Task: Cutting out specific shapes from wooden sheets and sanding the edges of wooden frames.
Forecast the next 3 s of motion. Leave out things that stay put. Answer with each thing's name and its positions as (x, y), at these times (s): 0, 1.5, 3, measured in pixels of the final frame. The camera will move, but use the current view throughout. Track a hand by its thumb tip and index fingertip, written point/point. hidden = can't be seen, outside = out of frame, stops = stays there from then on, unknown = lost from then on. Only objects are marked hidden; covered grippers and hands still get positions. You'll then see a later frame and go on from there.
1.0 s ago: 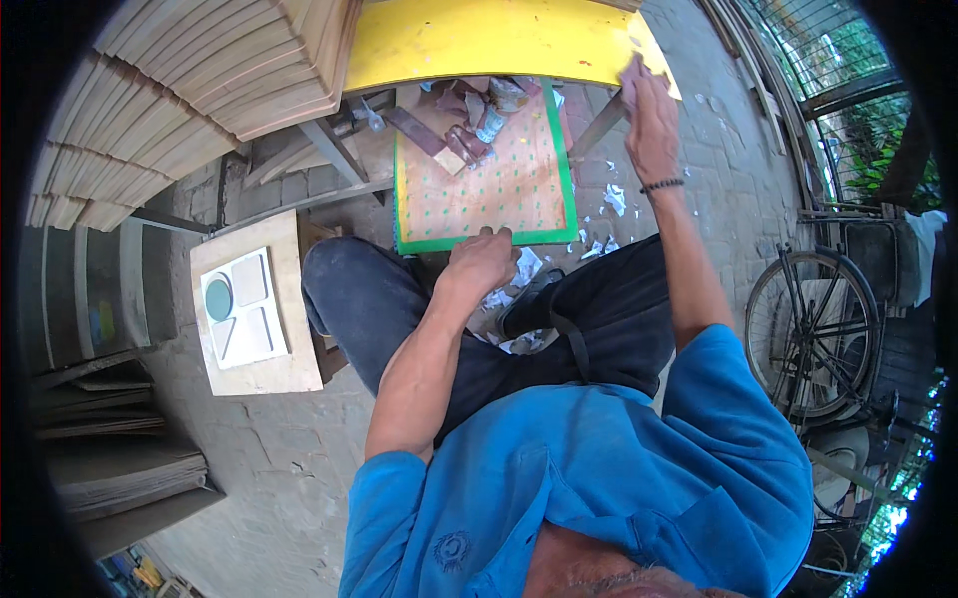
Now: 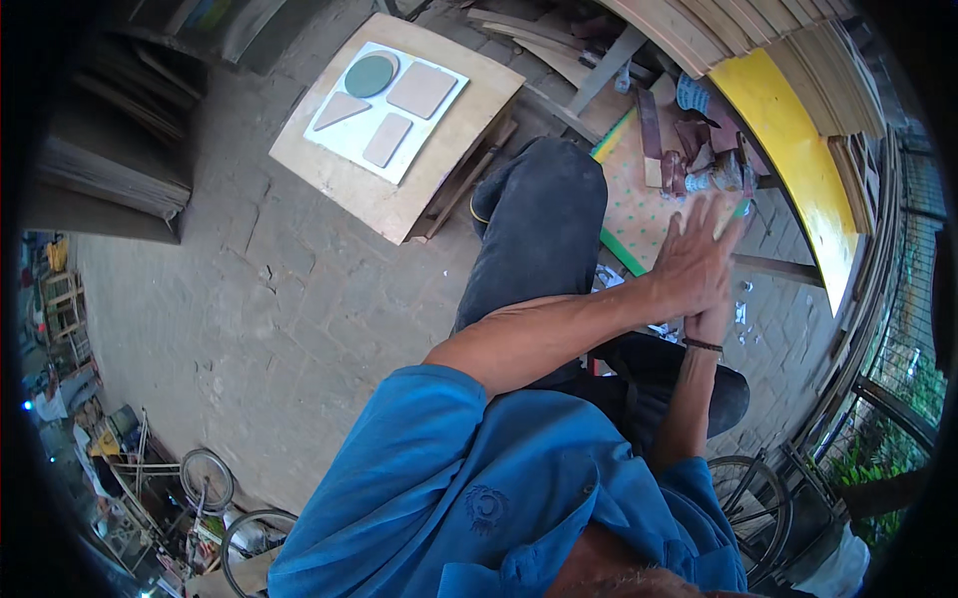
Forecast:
purple cloth rag: (721, 132) (721, 132) (806, 200)
left hand: (720, 278)/(731, 231) (728, 246)/(732, 263) (586, 207)/(596, 175)
right hand: (718, 271)/(709, 253) (716, 246)/(723, 238) (787, 285)/(806, 280)

